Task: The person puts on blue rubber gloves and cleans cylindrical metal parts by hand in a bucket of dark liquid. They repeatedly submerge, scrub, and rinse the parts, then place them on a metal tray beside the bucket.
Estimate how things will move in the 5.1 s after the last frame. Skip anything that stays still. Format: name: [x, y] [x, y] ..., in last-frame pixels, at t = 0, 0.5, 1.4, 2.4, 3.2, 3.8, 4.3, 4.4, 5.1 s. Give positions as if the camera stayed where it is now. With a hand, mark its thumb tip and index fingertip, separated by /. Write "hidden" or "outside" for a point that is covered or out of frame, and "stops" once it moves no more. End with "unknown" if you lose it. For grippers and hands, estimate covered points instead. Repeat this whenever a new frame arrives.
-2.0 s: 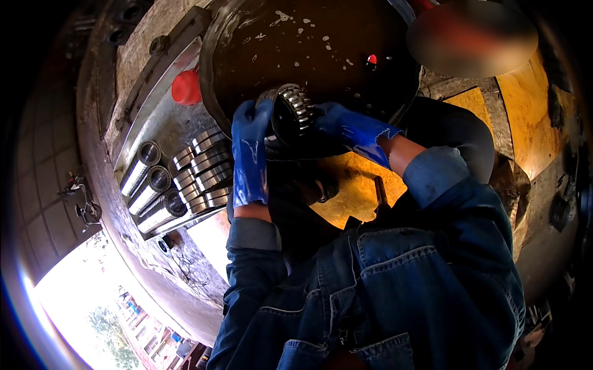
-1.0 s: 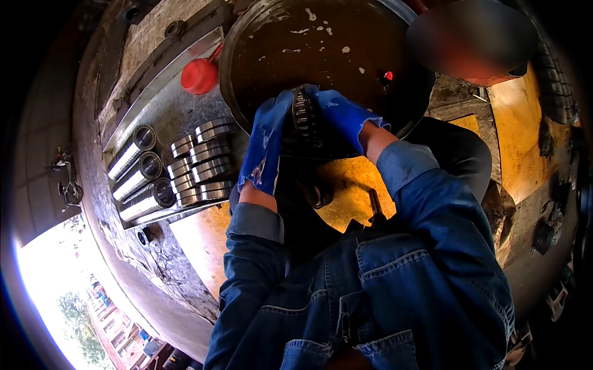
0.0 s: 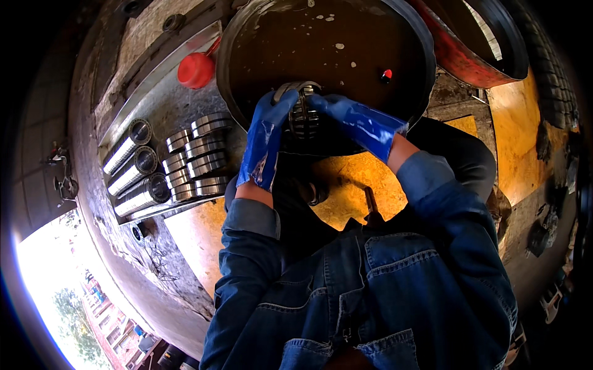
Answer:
large steel roller bearing: [300, 111] [304, 113] [297, 104] [299, 104] [297, 102] stops
left hand: [291, 91]/[290, 94] [295, 91]/[292, 97] [306, 112]/[272, 92] [306, 109]/[275, 91] [303, 108]/[274, 90] [306, 104]/[289, 89] [296, 97]/[287, 90] stops
right hand: [306, 104]/[314, 109] [302, 117]/[310, 120] [293, 142]/[287, 133] [297, 122]/[292, 114] [298, 123]/[291, 113] [297, 128]/[289, 118] [288, 121]/[283, 114] [288, 124]/[279, 113] [288, 127]/[283, 117]

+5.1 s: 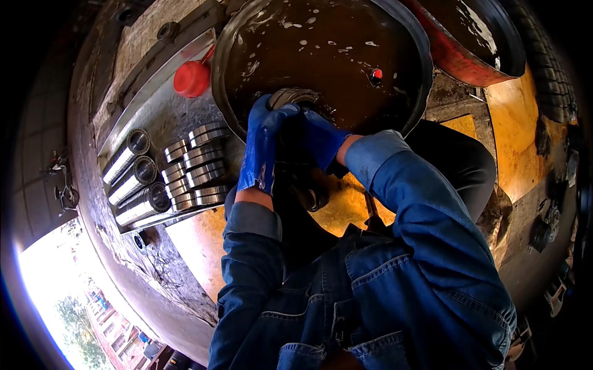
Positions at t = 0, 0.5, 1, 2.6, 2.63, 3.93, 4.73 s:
large steel roller bearing: [294, 105] [296, 103] [299, 111] [331, 110] [330, 108] [318, 122] [319, 119]
left hand: [295, 106]/[284, 96] [298, 108]/[286, 98] [277, 93]/[286, 91] [303, 102]/[322, 94] [304, 104]/[322, 95] [280, 102]/[301, 95] [271, 105]/[300, 109]
right hand: [285, 135]/[279, 125] [290, 126]/[283, 126] [290, 135]/[292, 119] [324, 145]/[335, 134] [329, 144]/[339, 135] [337, 128]/[345, 127] [357, 106]/[362, 106]

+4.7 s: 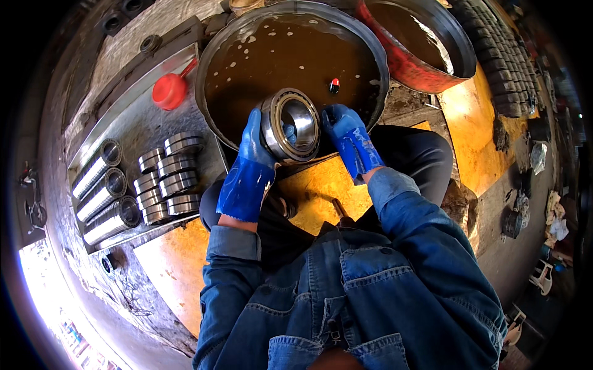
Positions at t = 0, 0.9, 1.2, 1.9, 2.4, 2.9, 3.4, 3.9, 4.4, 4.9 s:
large steel roller bearing: [291, 125] [301, 124] [299, 123] [293, 133] [147, 166] [191, 208] [191, 214] [188, 200] stops
left hand: [251, 107]/[276, 112] [279, 112]/[289, 101] [286, 127]/[289, 105] [274, 97]/[297, 92] [161, 138]/[170, 127] [197, 188]/[206, 178] [195, 201]/[199, 192] [177, 213]/[187, 204] [170, 120]/[179, 108] [223, 78]/[239, 77]
right hand: [324, 112]/[329, 113] [332, 109]/[334, 109] [330, 107]/[333, 107] [291, 89]/[293, 94] [150, 130]/[168, 122] [184, 193]/[203, 185] [171, 158]/[181, 154] [325, 95]/[328, 95] [290, 133]/[292, 114] [313, 114]/[312, 99]

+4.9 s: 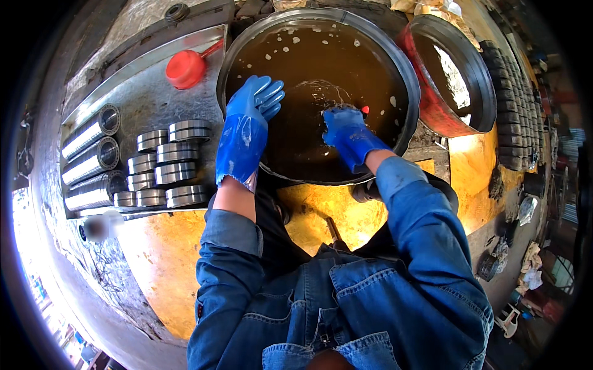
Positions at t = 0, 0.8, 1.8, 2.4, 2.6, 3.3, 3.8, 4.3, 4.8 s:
steel roller bearing: hidden hidden hidden hidden hidden [330, 150] [320, 128] [296, 127] [289, 127]
paintbrush with red-tipped black handle: [364, 111] [359, 70] [400, 86] stops
left hand: [252, 76]/[268, 79] [254, 81]/[269, 83] [261, 79]/[276, 80] [267, 80]/[274, 77] [271, 79]/[280, 78] [295, 101]/[297, 110] [313, 113]/[318, 114] [302, 123]/[295, 115] [292, 129]/[265, 116]
right hand: [330, 132]/[331, 116] [385, 58]/[383, 61] [337, 157]/[338, 144] [335, 169]/[338, 167] [329, 167]/[331, 169] [334, 161]/[333, 159] [313, 146]/[310, 140] [274, 158]/[275, 147] [282, 154]/[274, 147]

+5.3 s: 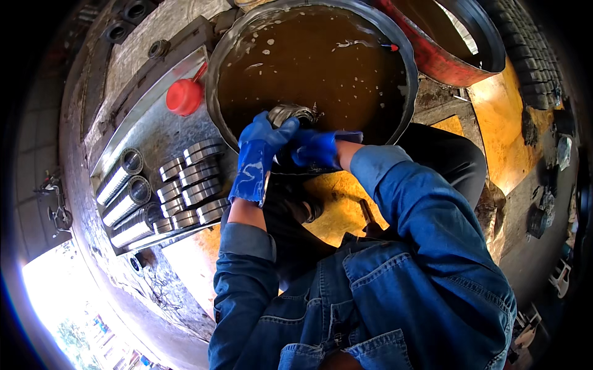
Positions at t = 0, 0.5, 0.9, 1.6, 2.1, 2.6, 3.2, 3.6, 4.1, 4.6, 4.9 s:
left hand: [292, 119]/[268, 118] [294, 118]/[268, 119] [295, 119]/[267, 119] [296, 119]/[276, 117] [307, 115]/[282, 116] [305, 116]/[281, 117] [304, 117]/[281, 116] [303, 120]/[288, 113] [296, 119]/[268, 120] stops
right hand: [293, 152]/[284, 149] [287, 143]/[279, 136] [288, 139]/[280, 134] [288, 148]/[283, 147] [303, 143]/[298, 144] [288, 141]/[283, 141] [281, 141]/[275, 140] [289, 143]/[282, 142] [298, 140]/[290, 138] [299, 141]/[291, 139] [290, 141]/[282, 137]

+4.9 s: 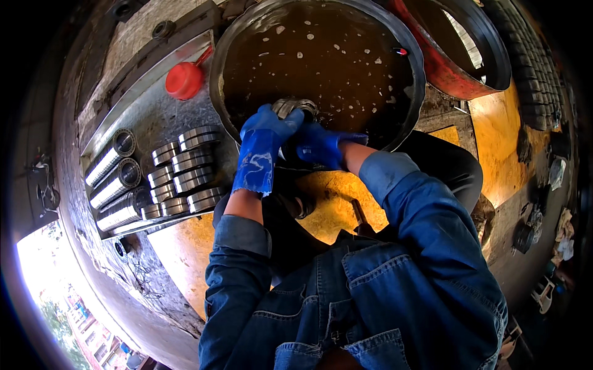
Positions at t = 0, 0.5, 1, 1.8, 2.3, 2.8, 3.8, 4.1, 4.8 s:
steel roller bearing: [295, 114] [295, 113] [296, 113] [289, 116] [292, 122] [286, 120] [275, 127] [282, 127] [285, 121]
left hand: [302, 113]/[268, 112] [301, 113]/[267, 112] [300, 111]/[269, 112] [295, 107]/[278, 113] [296, 108]/[270, 110] [303, 126]/[270, 117] [287, 114]/[263, 113] [294, 119]/[278, 116] [302, 115]/[285, 113]
right hand: [290, 135]/[282, 130] [287, 132]/[280, 126] [289, 136]/[282, 134] [294, 141]/[287, 143] [324, 146]/[316, 135] [314, 158]/[307, 150] [306, 149]/[297, 144] [305, 140]/[301, 136] [293, 147]/[285, 136]

